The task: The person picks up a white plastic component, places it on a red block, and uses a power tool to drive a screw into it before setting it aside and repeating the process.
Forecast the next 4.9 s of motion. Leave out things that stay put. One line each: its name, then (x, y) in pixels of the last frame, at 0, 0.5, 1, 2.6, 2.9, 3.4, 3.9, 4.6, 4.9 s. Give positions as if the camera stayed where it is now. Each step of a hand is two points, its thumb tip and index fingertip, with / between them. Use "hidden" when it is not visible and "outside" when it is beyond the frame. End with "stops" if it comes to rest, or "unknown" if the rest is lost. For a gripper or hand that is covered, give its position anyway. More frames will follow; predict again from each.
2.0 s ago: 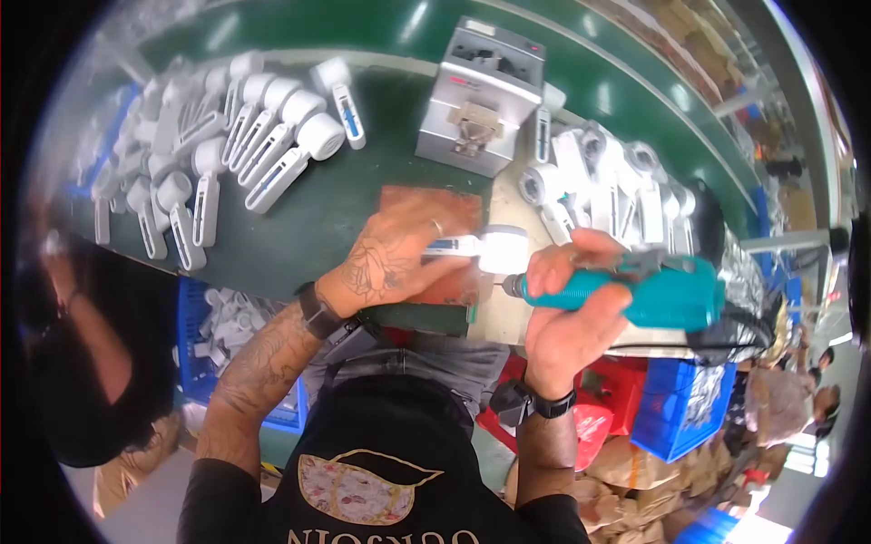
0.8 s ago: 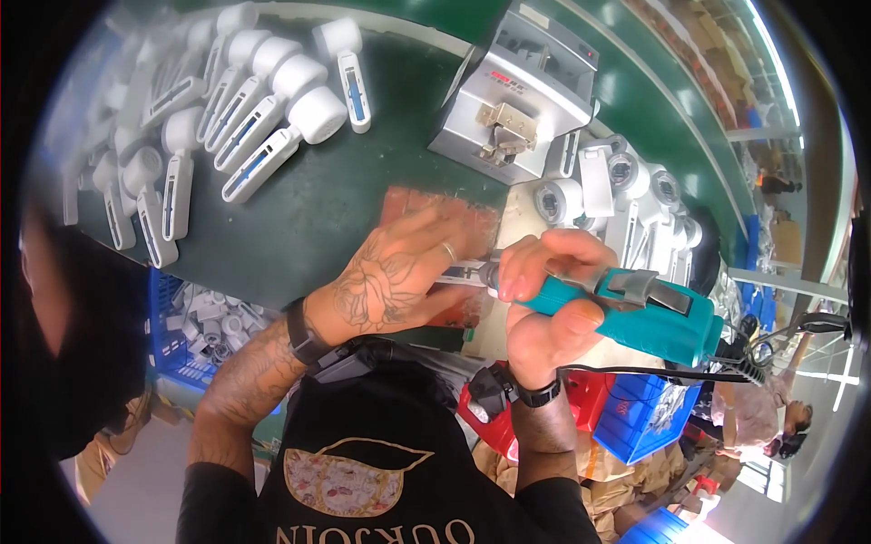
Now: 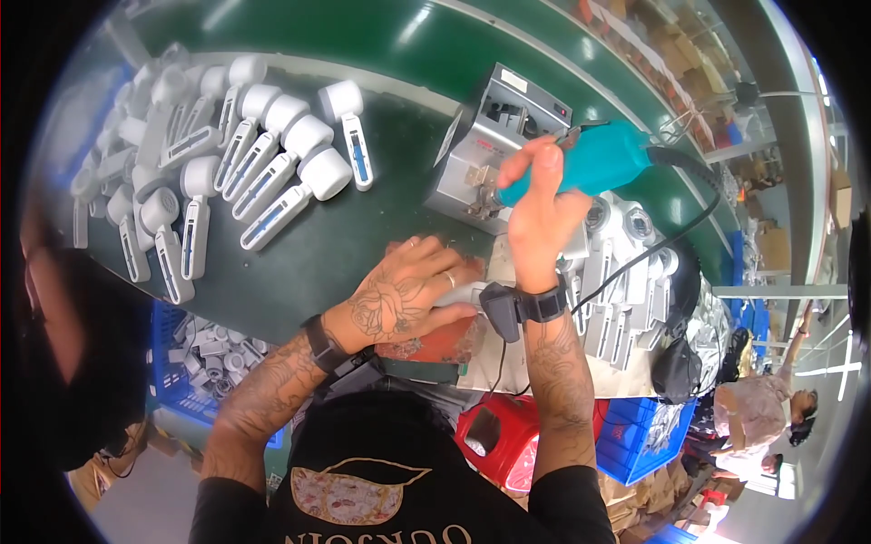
teal electric screwdriver: (578, 166) (598, 268) (587, 277) (593, 312) (575, 306) (599, 339) (606, 390) (580, 411) (569, 402)
white handheld fan: (467, 295) (476, 295) (481, 299) (471, 296) (465, 298) (467, 319) (167, 108) hidden hidden
left hand: (467, 314)/(476, 272) (463, 309)/(473, 275) (470, 313)/(476, 279) (456, 302)/(474, 269) (453, 307)/(472, 270) (446, 331)/(470, 315) (182, 139)/(170, 112) (613, 266)/(596, 245) (606, 255)/(586, 235)
right hand: (549, 146)/(531, 145) (573, 263)/(543, 231) (541, 267)/(528, 264) (561, 308)/(537, 271) (534, 302)/(520, 284) (533, 338)/(537, 306) (599, 402)/(564, 357) (560, 429)/(549, 376) (539, 421)/(530, 366)

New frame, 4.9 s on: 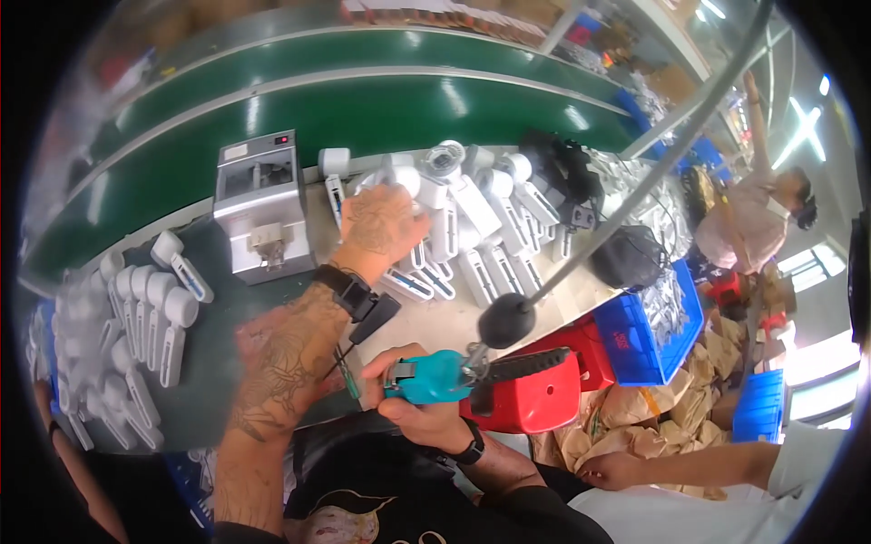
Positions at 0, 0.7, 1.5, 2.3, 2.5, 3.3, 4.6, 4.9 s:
teal electric screwdriver: (425, 378) (383, 314) (330, 309) (333, 303) (324, 291) (274, 192) (284, 185) (278, 190)
white handheld fan: (388, 197) (315, 326) (317, 348) (315, 345) (316, 341) (309, 334) (314, 330) (305, 334)
left hand: (426, 213)/(399, 211) (304, 353)/(301, 325) (317, 365)/(307, 329) (317, 361)/(304, 319) (318, 361)/(308, 325) (318, 349)/(306, 315) (315, 351)/(301, 308) (307, 342)/(301, 304)
right hand: (381, 413)/(370, 364) (343, 338)/(345, 313) (303, 336)/(296, 291) (296, 329)/(294, 288) (294, 315)/(288, 277) (245, 205)/(251, 210) (247, 193)/(254, 193) (247, 203)/(253, 207)

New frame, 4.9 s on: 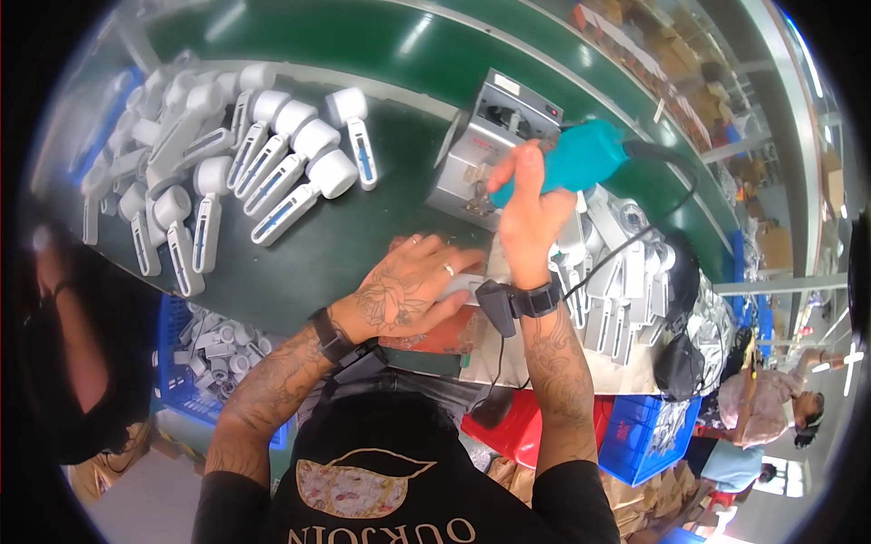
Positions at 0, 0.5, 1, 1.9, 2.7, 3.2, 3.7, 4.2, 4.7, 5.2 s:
teal electric screwdriver: (565, 163) (588, 291) (574, 289) (594, 366) (592, 398) (580, 333) (615, 346) (589, 163) (587, 226) (571, 250)
white handheld fan: (467, 287) (476, 289) (473, 291) (139, 113) hidden hidden hidden hidden hidden hidden
white handheld fan: (571, 220) (571, 220) (571, 220) hidden (575, 208) (561, 281) (487, 295) (470, 291) (482, 285) (474, 286)
left hand: (461, 294)/(483, 259) (456, 297)/(476, 269) (459, 296)/(481, 266) (144, 125)/(132, 115) (587, 217)/(578, 195) (524, 283)/(538, 258) (461, 304)/(474, 277) (465, 305)/(474, 272) (465, 301)/(478, 263) (468, 302)/(472, 269)
right hand: (533, 149)/(517, 150) (558, 289)/(536, 253) (535, 283)/(524, 275) (600, 375)/(565, 333) (569, 415)/(548, 364) (549, 326)/(546, 298) (600, 358)/(565, 289) (565, 147)/(542, 139) (556, 210)/(533, 198) (537, 242)/(518, 238)

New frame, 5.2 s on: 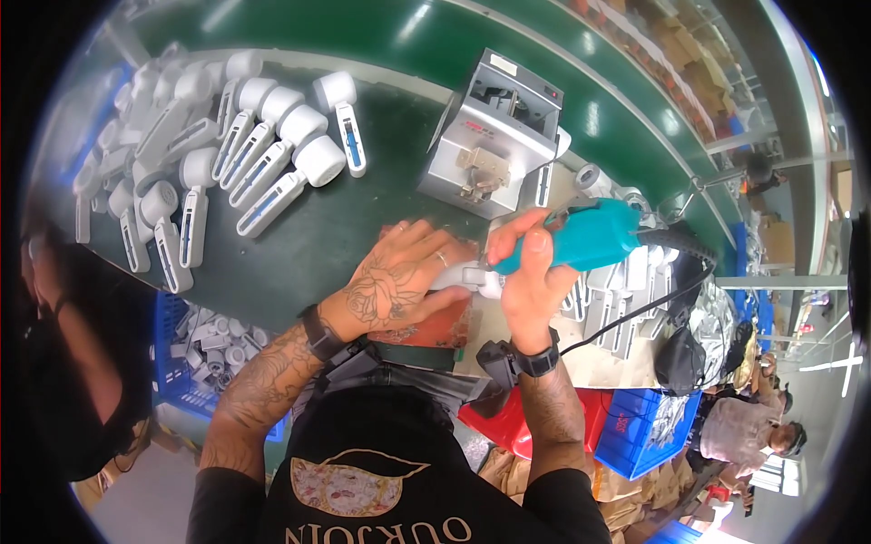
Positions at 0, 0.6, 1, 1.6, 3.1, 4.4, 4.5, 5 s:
teal electric screwdriver: (572, 241) (592, 169) (568, 164) (577, 274) (595, 383) (620, 196) (591, 157) (579, 190)
white handheld fan: (542, 245) (542, 245) (542, 245) (542, 245) (542, 245) (481, 280) (469, 280) (467, 282)
left hand: (462, 294)/(467, 259) (457, 294)/(467, 253) (453, 288)/(464, 250) (453, 287)/(469, 258) (442, 192)/(453, 150) (466, 290)/(470, 256) (462, 297)/(467, 256) (461, 298)/(470, 259)
right hand: (535, 232)/(515, 226) (556, 146)/(534, 142) (530, 145)/(508, 146) (544, 271)/(523, 250) (575, 399)/(552, 347) (594, 177)/(563, 150) (562, 137)/(540, 125) (547, 175)/(524, 171)

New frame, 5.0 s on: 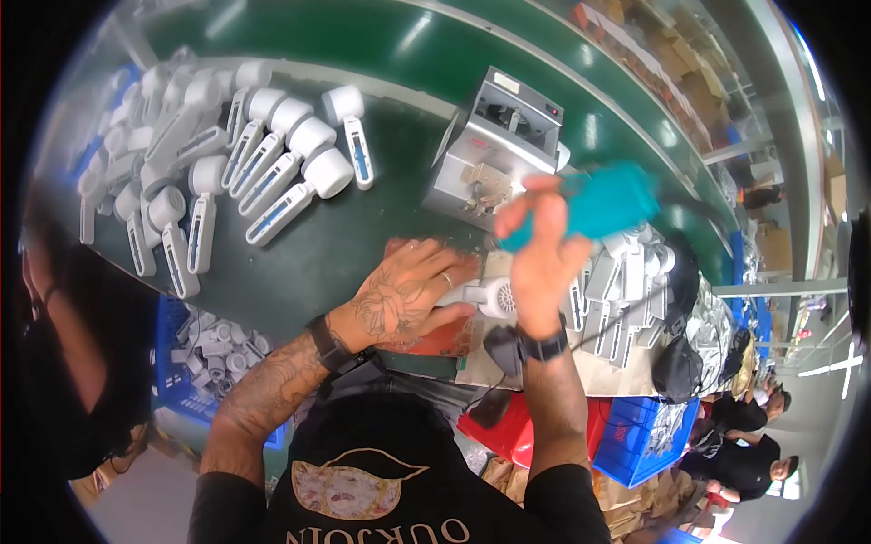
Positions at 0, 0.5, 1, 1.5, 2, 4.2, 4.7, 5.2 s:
teal electric screwdriver: (582, 209) (577, 265) (569, 255) (575, 171) (591, 295) (592, 414) (591, 374) (634, 282)
white handheld fan: (554, 183) (554, 183) (554, 183) (554, 183) (554, 183) (563, 167) (566, 282) (491, 293)
left hand: (467, 310)/(477, 273) (465, 314)/(477, 271) (466, 311)/(477, 268) (464, 305)/(479, 277) (462, 302)/(478, 272) (563, 197)/(558, 195) (536, 283)/(541, 260) (467, 302)/(476, 270)
right hand: (553, 195)/(531, 190) (546, 258)/(528, 240) (537, 244)/(520, 243) (535, 151)/(522, 153) (555, 288)/(534, 259) (564, 424)/(554, 378) (568, 377)/(554, 338) (623, 283)/(584, 233)

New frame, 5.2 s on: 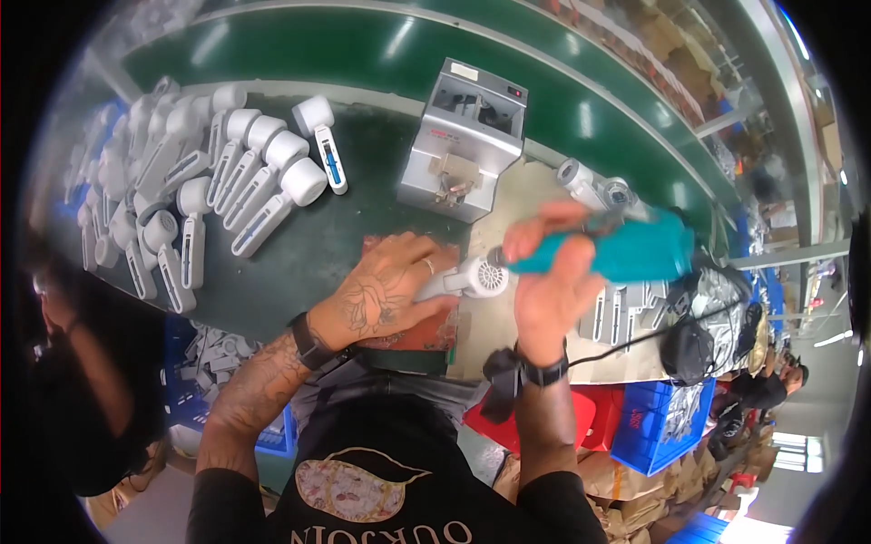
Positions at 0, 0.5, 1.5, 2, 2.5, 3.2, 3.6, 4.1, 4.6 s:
teal electric screwdriver: (603, 250) (522, 145) (563, 217) (543, 229) (546, 195) (563, 245) (552, 263) (556, 266) (575, 349)
white handheld fan: (463, 280) (440, 277) (456, 278) (450, 278) (451, 276) (451, 275) (449, 277) (434, 281) (171, 202)
left hand: (444, 293)/(450, 260) (446, 294)/(456, 256) (446, 296)/(453, 257) (448, 297)/(453, 260) (448, 293)/(451, 254) (440, 289)/(452, 254) (440, 290)/(455, 256) (439, 294)/(450, 262) (178, 212)/(167, 194)
right hand: (586, 251)/(545, 207) (483, 130)/(471, 134) (520, 205)/(503, 195) (504, 219)/(487, 224) (503, 178)/(488, 182) (524, 232)/(505, 216) (509, 258)/(497, 245) (522, 258)/(502, 257) (626, 351)/(581, 316)

